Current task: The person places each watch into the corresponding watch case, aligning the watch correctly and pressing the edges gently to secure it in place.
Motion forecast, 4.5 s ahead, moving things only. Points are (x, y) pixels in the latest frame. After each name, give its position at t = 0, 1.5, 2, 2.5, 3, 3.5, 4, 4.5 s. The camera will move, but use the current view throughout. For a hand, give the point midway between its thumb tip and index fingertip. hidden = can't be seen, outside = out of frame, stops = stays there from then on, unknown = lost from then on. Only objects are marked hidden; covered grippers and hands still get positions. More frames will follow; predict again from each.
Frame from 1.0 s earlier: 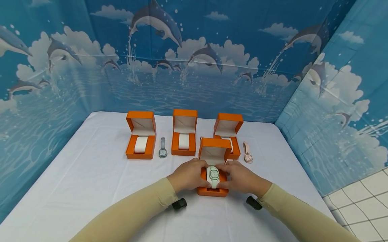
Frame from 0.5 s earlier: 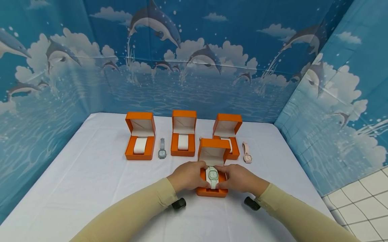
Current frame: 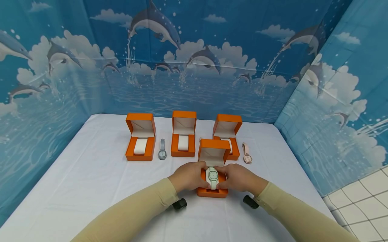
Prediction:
left hand: (215, 179) (212, 160) (210, 141) (212, 143) (212, 145) (213, 150) (213, 157) (212, 163)
right hand: (221, 178) (230, 167) (234, 139) (230, 143) (229, 146) (229, 149) (230, 156) (229, 161)

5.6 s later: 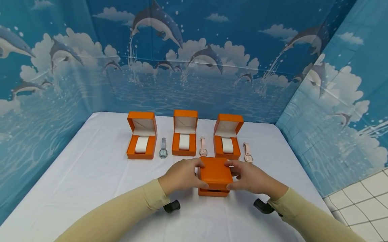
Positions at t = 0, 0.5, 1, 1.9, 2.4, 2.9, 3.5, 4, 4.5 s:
orange watch box: (215, 177) (213, 177) (212, 178) (201, 183) stops
left hand: (212, 177) (211, 181) (211, 181) (200, 169) (161, 140) (146, 142) stops
right hand: (230, 177) (230, 180) (230, 180) (229, 174) (205, 153) (173, 150) (170, 155) stops

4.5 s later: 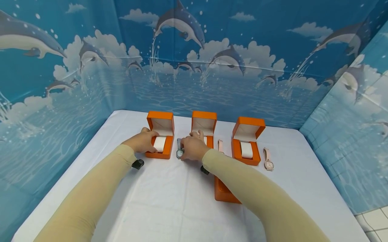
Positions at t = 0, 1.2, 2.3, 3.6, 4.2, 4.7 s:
white watch cushion: (159, 144) (160, 144) (158, 142) (170, 137) (176, 140) (178, 141)
gray-blue watch: (179, 153) (178, 153) (178, 152) (184, 144) (186, 146) (189, 146)
left hand: (165, 144) (164, 144) (164, 142) (175, 139) (180, 141) (182, 141)
right hand: (187, 156) (183, 155) (184, 154) (189, 146) (191, 148) (194, 149)

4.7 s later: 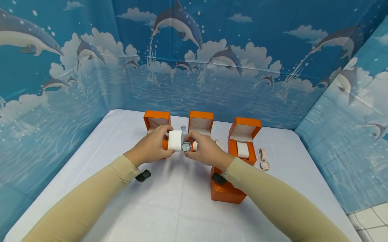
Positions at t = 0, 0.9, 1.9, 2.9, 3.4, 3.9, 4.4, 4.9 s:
white watch cushion: (175, 141) (178, 140) (181, 141) (184, 142) stops
left hand: (179, 141) (183, 140) (185, 142) stops
right hand: (190, 148) (195, 148) (197, 145) (197, 144) (197, 143) stops

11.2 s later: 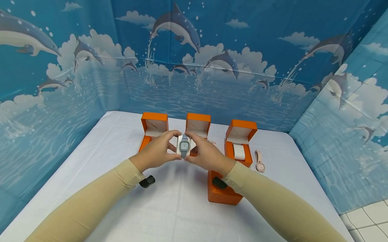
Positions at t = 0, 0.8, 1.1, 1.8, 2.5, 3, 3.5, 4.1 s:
white watch cushion: (183, 145) (183, 145) (182, 145) (181, 145) (180, 145) (179, 145) (178, 145) (175, 144)
gray-blue watch: (184, 146) (183, 146) (182, 146) (182, 146) (180, 145) (180, 145) (178, 145) (174, 144)
left hand: (188, 146) (187, 146) (186, 145) (186, 145) (183, 145) (183, 146) (183, 146) (179, 144)

